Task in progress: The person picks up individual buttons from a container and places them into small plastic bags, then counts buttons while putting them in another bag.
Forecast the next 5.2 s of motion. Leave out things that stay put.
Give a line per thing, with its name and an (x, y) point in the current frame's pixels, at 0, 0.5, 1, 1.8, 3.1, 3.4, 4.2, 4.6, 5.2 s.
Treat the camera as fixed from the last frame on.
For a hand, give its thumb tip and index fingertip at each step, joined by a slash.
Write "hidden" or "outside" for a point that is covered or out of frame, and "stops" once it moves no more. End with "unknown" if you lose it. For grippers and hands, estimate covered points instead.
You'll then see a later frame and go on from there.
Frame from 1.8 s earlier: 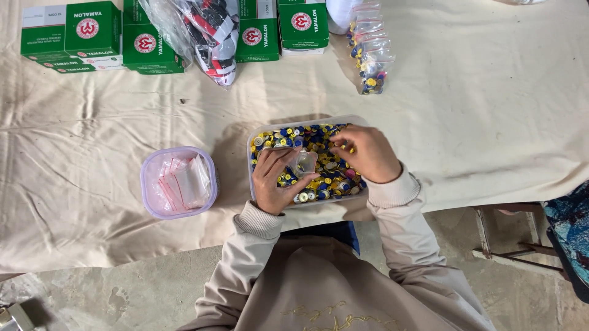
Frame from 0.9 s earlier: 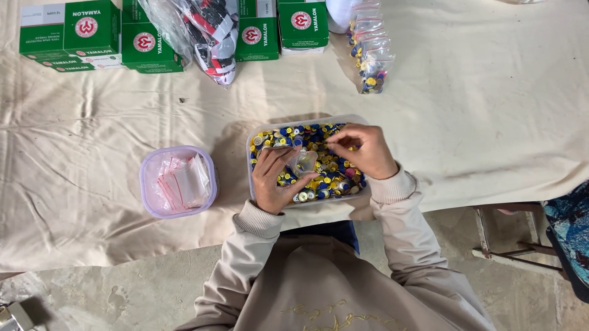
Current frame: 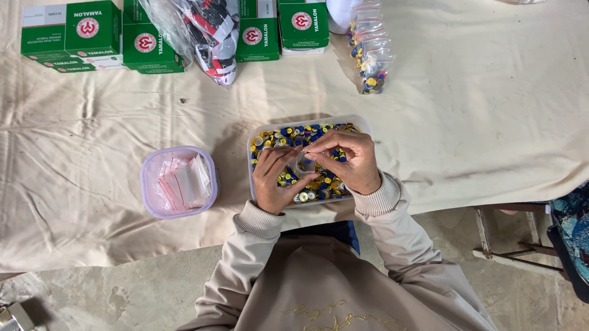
right hand: (306, 154)/(308, 149) (312, 155)/(312, 151) (336, 155)/(334, 141) (327, 156)/(325, 150) (334, 150)/(328, 138) (331, 154)/(329, 149) (313, 160)/(314, 153) (311, 161)/(310, 154) (310, 159)/(306, 148)

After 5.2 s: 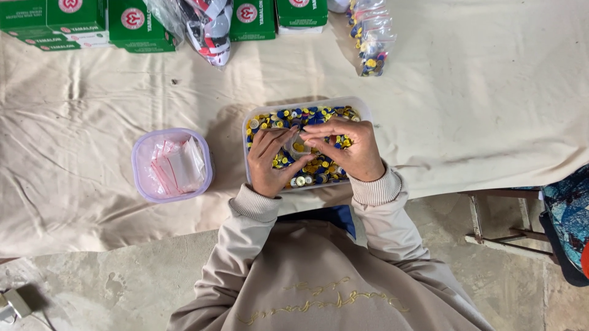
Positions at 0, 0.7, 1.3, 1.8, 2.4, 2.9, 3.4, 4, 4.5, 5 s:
yellow button: hidden hidden hidden (315, 134) (307, 138) (306, 143) hidden hidden hidden hidden
blue button: hidden hidden hidden hidden hidden hidden hidden (325, 130) (307, 137) hidden
right hand: (307, 141)/(303, 129) (342, 129)/(335, 124) (334, 136)/(334, 134) (313, 140)/(312, 128) (304, 143)/(305, 131) (306, 148)/(305, 120) (325, 137)/(322, 125) (326, 135)/(326, 125) (308, 142)/(306, 130) (307, 140)/(307, 129)

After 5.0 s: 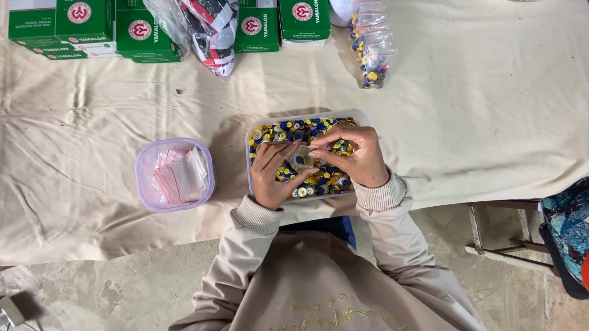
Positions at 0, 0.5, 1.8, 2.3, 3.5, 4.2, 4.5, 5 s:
pinch of white and yellow buttons: hidden hidden hidden hidden hidden (333, 138) (314, 152) (312, 156)
right hand: (311, 151)/(311, 141) (316, 148)/(309, 136) (316, 147)/(316, 141) (312, 151)/(311, 146) (333, 150)/(328, 138) (337, 142)/(336, 137) (321, 150)/(315, 150) (315, 153)/(308, 152)

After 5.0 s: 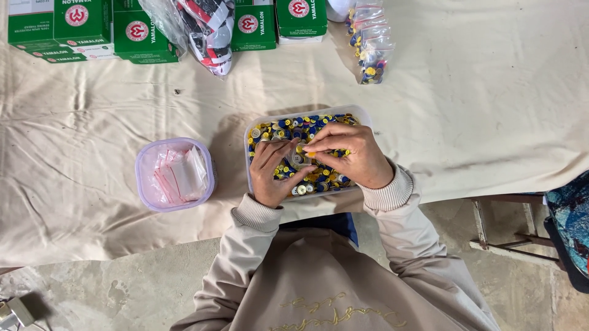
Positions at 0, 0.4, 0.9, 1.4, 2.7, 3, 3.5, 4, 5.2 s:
small clear zip bag: (298, 156) (301, 156) (302, 156) (301, 156) (297, 156) (299, 156) (294, 158) (305, 161) (374, 78)
pinch of white and blue buttons: hidden hidden hidden (333, 132) (309, 153) (312, 149) hidden hidden hidden
left hand: (312, 162)/(298, 140) (313, 161)/(297, 139) (312, 163)/(298, 140) (313, 164)/(297, 142) (312, 163)/(298, 142) (311, 161)/(298, 141) (312, 160)/(297, 141) (312, 170)/(311, 139) (296, 176)/(297, 148)
right hand: (311, 150)/(304, 150) (326, 134)/(315, 125) (332, 143)/(331, 129) (335, 135)/(332, 127) (313, 154)/(306, 149) (316, 155)/(310, 154) (300, 161)/(306, 149) (314, 153)/(311, 151) (382, 58)/(381, 52)

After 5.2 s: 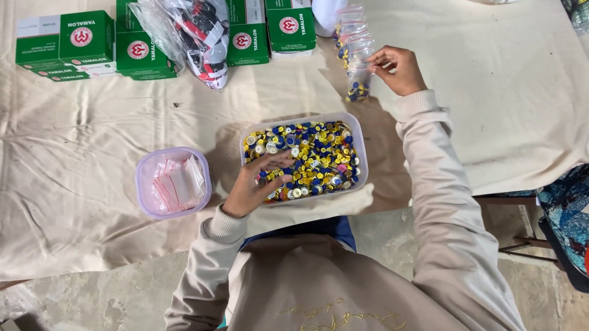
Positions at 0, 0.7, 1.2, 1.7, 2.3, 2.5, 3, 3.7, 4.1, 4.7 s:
small clear zip bag: hidden hidden hidden (174, 176) (280, 154) (285, 155) (279, 156) (277, 155) (285, 165) (295, 162)
left hand: (290, 178)/(290, 151) (233, 175)/(222, 161) (175, 187)/(154, 176) (168, 163)/(167, 173) (285, 160)/(283, 165) (285, 161)/(287, 158) (285, 166)/(286, 169) (284, 164)/(282, 169) (288, 164)/(286, 172) (267, 167)/(257, 159)
right hand: (367, 66)/(366, 61) (348, 88)/(391, 60) (344, 84)/(388, 57) (373, 80)/(410, 54) (284, 164)/(278, 152) (284, 173)/(285, 146) (294, 169)/(297, 161) (291, 162)/(288, 165) (298, 160)/(299, 162) (308, 166)/(309, 162)

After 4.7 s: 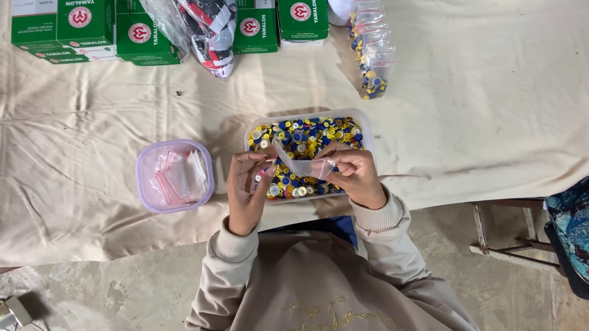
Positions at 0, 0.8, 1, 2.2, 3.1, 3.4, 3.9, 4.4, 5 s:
pinch of white and blue buttons: hidden hidden hidden hidden hidden (332, 164) (324, 155) (314, 155) (313, 157)
left hand: (272, 169)/(262, 160) (287, 169)/(281, 155) (315, 165)/(313, 155) (316, 172)/(299, 147) stops
right hand: (316, 171)/(317, 166) (318, 165)/(323, 156) (308, 168)/(317, 160) (324, 167)/(322, 157) (347, 176)/(340, 168) (338, 168)/(336, 161) (326, 162)/(323, 149) (316, 162)/(317, 148) (317, 162)/(318, 151)

